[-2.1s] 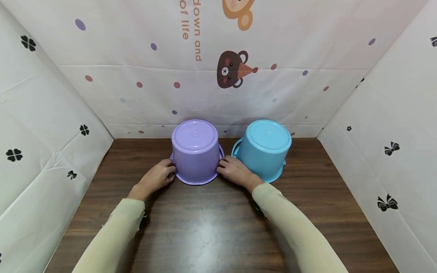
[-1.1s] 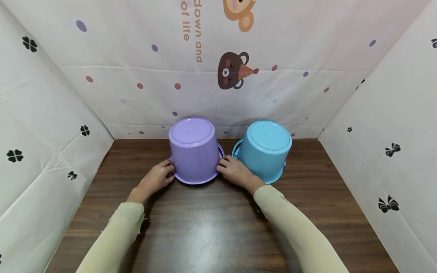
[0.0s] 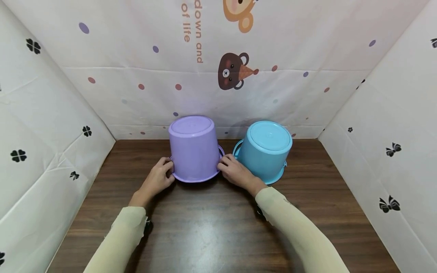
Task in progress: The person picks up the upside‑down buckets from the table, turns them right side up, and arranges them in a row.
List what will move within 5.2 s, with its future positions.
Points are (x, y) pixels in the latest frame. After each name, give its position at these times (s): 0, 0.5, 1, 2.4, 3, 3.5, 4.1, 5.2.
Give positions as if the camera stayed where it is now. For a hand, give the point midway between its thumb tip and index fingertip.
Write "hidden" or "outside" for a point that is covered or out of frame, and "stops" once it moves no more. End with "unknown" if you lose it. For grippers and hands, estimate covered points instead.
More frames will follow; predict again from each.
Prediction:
purple plastic bucket: (194, 149) (195, 148) (196, 147) (199, 145) (199, 142) (200, 142) (200, 146) (199, 156)
left hand: (169, 175) (169, 174) (169, 172) (169, 170) (168, 166) (168, 162) (170, 156) (170, 148)
right hand: (222, 169) (222, 169) (224, 169) (228, 170) (228, 171) (229, 170) (230, 165) (229, 155)

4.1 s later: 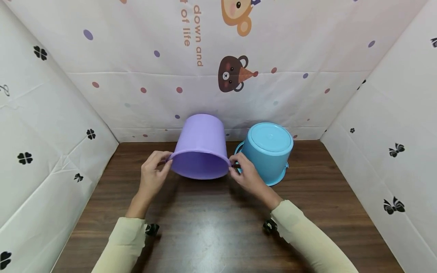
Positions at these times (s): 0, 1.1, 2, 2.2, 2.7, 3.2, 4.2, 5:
purple plastic bucket: (201, 148) (200, 157) (200, 155) (200, 153) (199, 152) (198, 154) stops
left hand: (171, 158) (171, 149) (172, 141) (172, 138) (171, 134) (172, 133) (174, 136) (168, 140)
right hand: (231, 166) (229, 156) (230, 141) (230, 138) (227, 132) (226, 132) (225, 134) (230, 138)

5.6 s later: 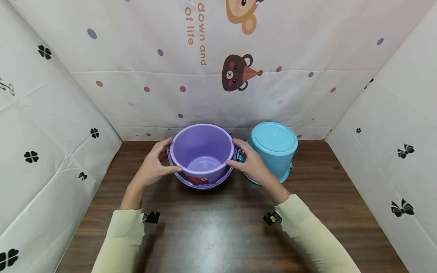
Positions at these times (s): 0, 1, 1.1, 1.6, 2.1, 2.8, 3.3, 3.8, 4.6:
purple plastic bucket: (202, 155) (203, 151) (203, 150) (203, 148) (202, 145) stops
left hand: (176, 154) (179, 149) (179, 149) (179, 145) (178, 141) (177, 141) (175, 141) (175, 141) (196, 151)
right hand: (231, 151) (230, 146) (229, 146) (229, 142) (227, 138) (224, 139) (224, 139) (225, 139) (246, 153)

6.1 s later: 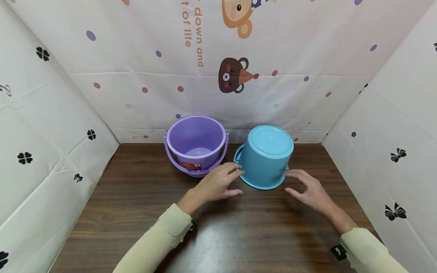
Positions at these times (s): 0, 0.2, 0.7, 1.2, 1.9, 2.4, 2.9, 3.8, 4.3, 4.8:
left hand: (245, 184) (245, 185) (241, 181) (240, 178) stops
right hand: (288, 185) (290, 184) (291, 183) (290, 180) (289, 178) stops

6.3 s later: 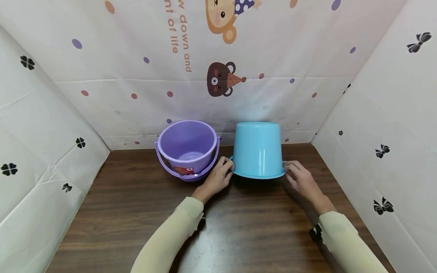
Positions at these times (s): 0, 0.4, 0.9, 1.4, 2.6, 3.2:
light blue plastic bucket: (258, 151) (259, 148) (260, 147) (259, 151) (259, 160) (260, 160)
left hand: (233, 172) (234, 171) (235, 168) (235, 165) (235, 155) (236, 148)
right hand: (288, 174) (290, 172) (292, 171) (293, 170) (295, 159) (295, 150)

